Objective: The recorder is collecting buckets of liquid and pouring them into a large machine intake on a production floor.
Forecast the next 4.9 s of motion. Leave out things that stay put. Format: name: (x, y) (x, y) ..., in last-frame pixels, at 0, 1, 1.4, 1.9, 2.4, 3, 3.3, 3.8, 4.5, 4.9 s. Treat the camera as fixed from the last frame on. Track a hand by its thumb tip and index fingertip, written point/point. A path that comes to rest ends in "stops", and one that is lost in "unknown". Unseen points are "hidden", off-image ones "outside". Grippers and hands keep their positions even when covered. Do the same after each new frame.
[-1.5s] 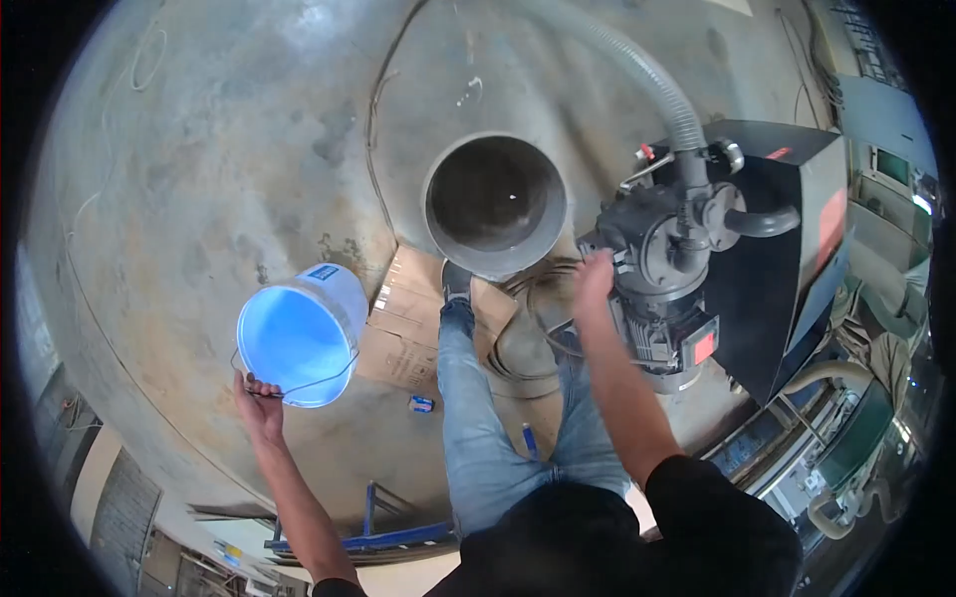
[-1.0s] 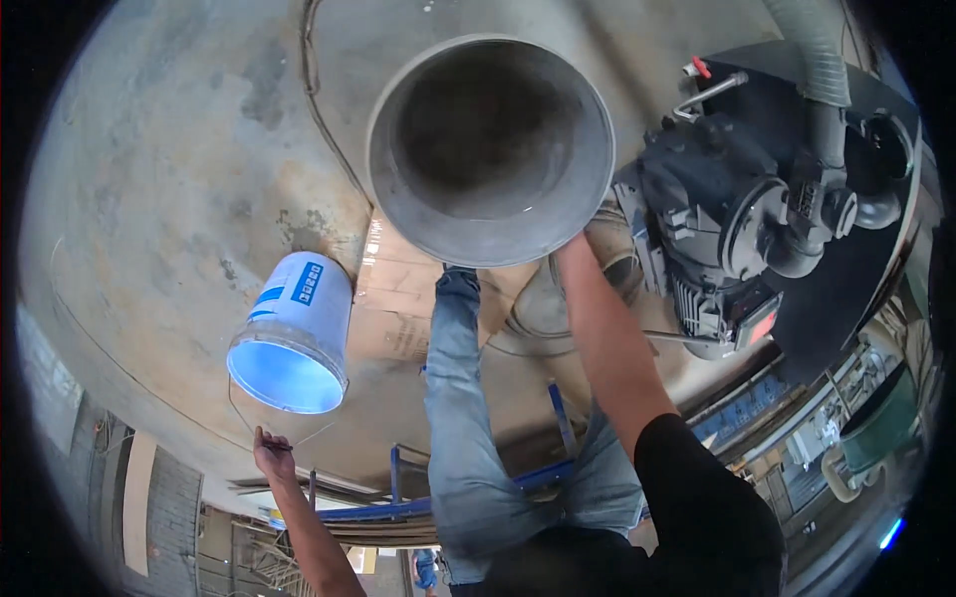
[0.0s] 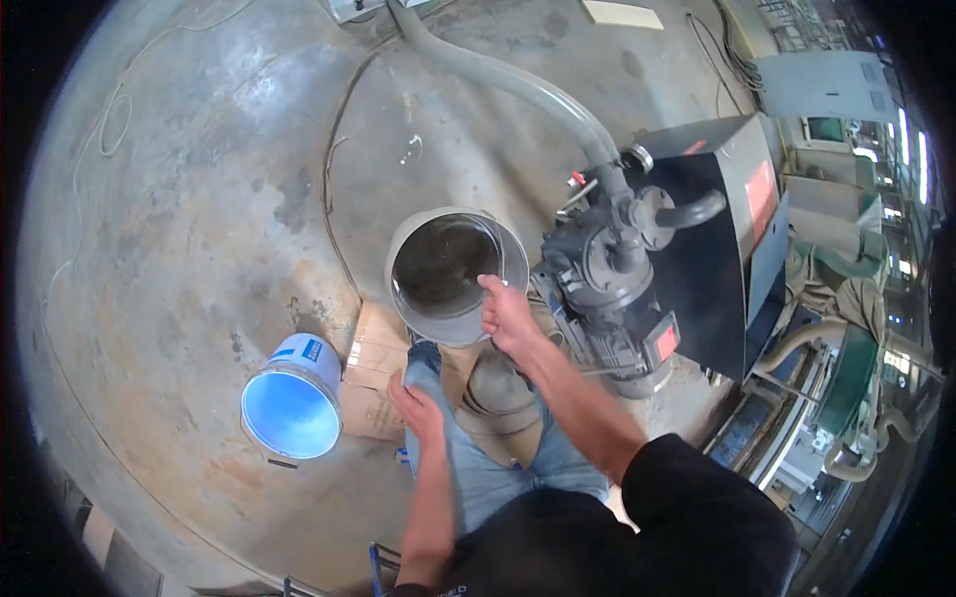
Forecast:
grey plastic bucket: (451, 276) (734, 404) (745, 382) (752, 375) (763, 376) (783, 368) (788, 366) (789, 366) (759, 346) (743, 380)
left hand: (410, 386)/(399, 372) (657, 388)/(657, 386) (682, 373)/(674, 377) (713, 389)/(704, 391) (739, 398)/(729, 404) (788, 394)/(775, 402) (805, 387)/(798, 393) (822, 383)/(808, 382) (698, 361)/(662, 362) (609, 437)/(585, 394)
right hand: (482, 278)/(496, 294) (820, 468)/(817, 467) (823, 424)/(818, 422) (822, 381)/(810, 390) (827, 374)/(812, 386) (813, 361)/(799, 366) (812, 347)/(799, 351) (807, 344)/(798, 343) (829, 414)/(824, 407) (852, 442)/(840, 438)

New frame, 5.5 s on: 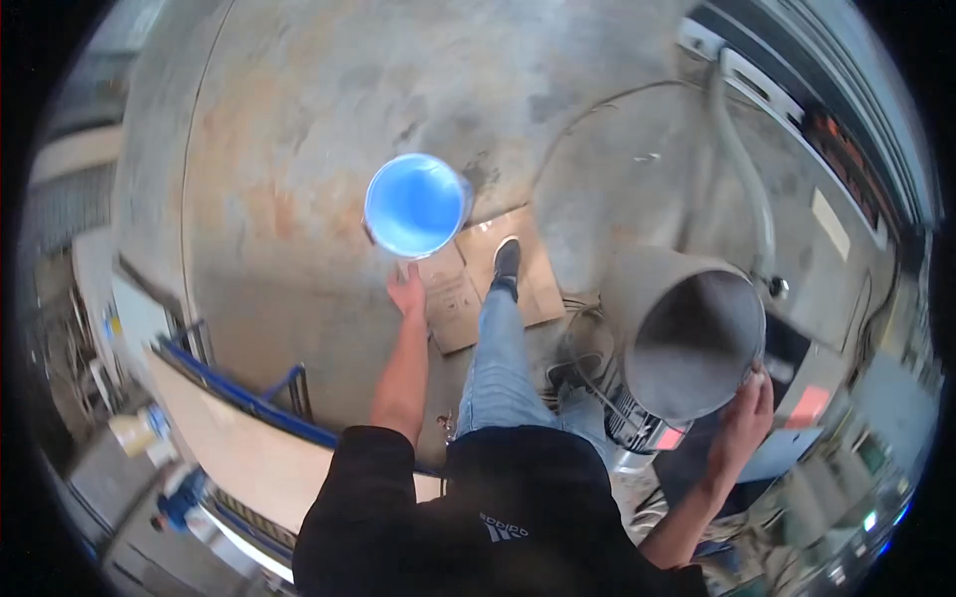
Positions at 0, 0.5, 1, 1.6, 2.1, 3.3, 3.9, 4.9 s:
blue plastic bucket: (418, 204) (405, 207) (334, 248) (270, 283) (233, 276) (130, 286) (121, 323) (123, 400)
grey plastic bucket: (683, 334) (607, 225) (625, 153) (543, 60) (314, 9) (150, 151) (116, 219) (98, 321)
left hand: (419, 265)/(398, 269) (421, 249)/(433, 247) (384, 277)/(378, 275) (319, 292)/(313, 303) (261, 282)/(264, 277) (144, 285)/(147, 283) (129, 317)/(131, 314) (129, 397)/(130, 394)
right hand: (758, 379)/(755, 364) (750, 253)/(740, 250) (765, 159)/(757, 174) outside outside (150, 137)/(149, 135) (113, 219)/(111, 217) (89, 317)/(91, 317)

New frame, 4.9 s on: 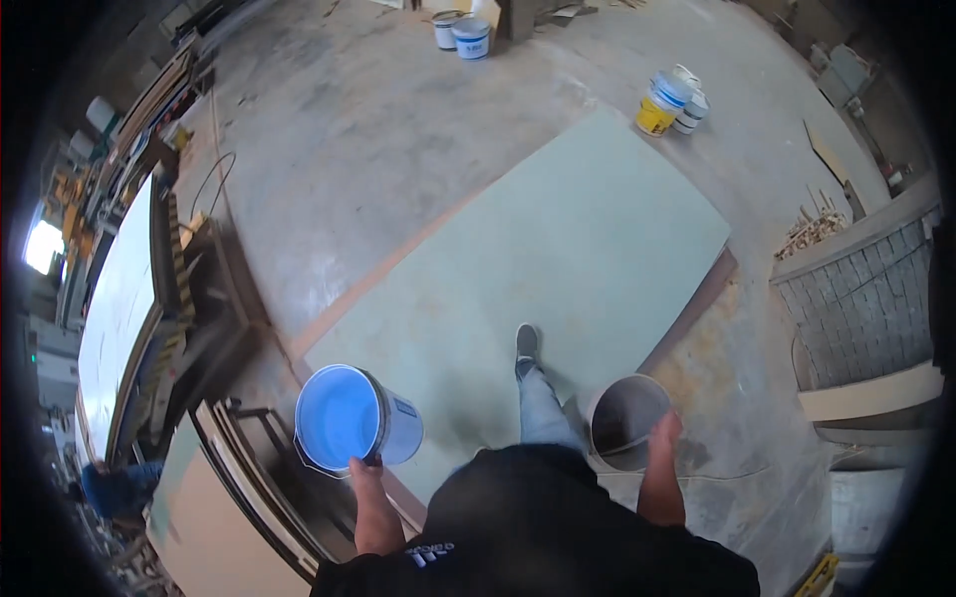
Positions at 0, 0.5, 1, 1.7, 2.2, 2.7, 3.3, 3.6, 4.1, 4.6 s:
blue plastic bucket: (356, 421) (373, 274) (395, 124) (450, 21) (501, 23) (512, 33) (500, 26) (500, 26) hidden hidden
grey plastic bucket: (629, 422) (620, 264) (600, 134) (564, 57) (552, 23) (549, 25) (545, 26) (545, 26) hidden hidden
left hand: (353, 451)/(363, 443) (380, 308)/(374, 316) (385, 151)/(392, 148) (437, 38)/(440, 44) (488, 33)/(489, 37) (501, 44)/(499, 49) (458, 14)/(459, 13) (407, 16)/(408, 18) (343, 49)/(343, 51) (352, 57)/(356, 60)
right hand: (674, 407)/(666, 415) (654, 254)/(649, 259) (634, 118)/(630, 125) (583, 44)/(581, 46) (566, 15)/(566, 18) (548, 21)/(552, 22) (498, 15)/(499, 17) (445, 15)/(445, 17) (405, 18)/(407, 19) (349, 27)/(352, 28)

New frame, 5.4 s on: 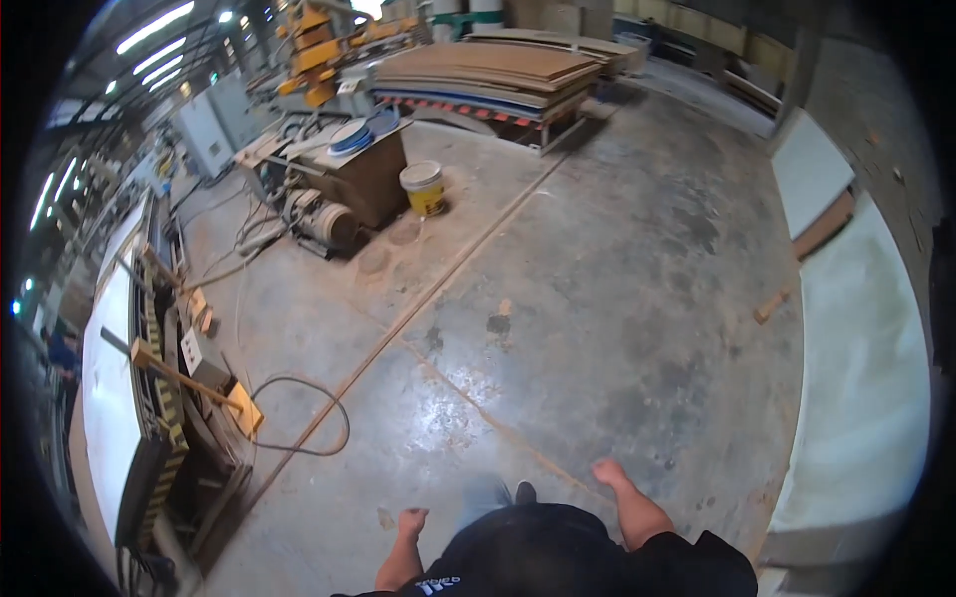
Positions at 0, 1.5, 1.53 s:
left hand: (429, 509)/(423, 511) (410, 178)/(410, 185) (411, 183)/(410, 190)
right hand: (593, 467)/(594, 467) (454, 162)/(458, 161) (453, 165)/(457, 165)

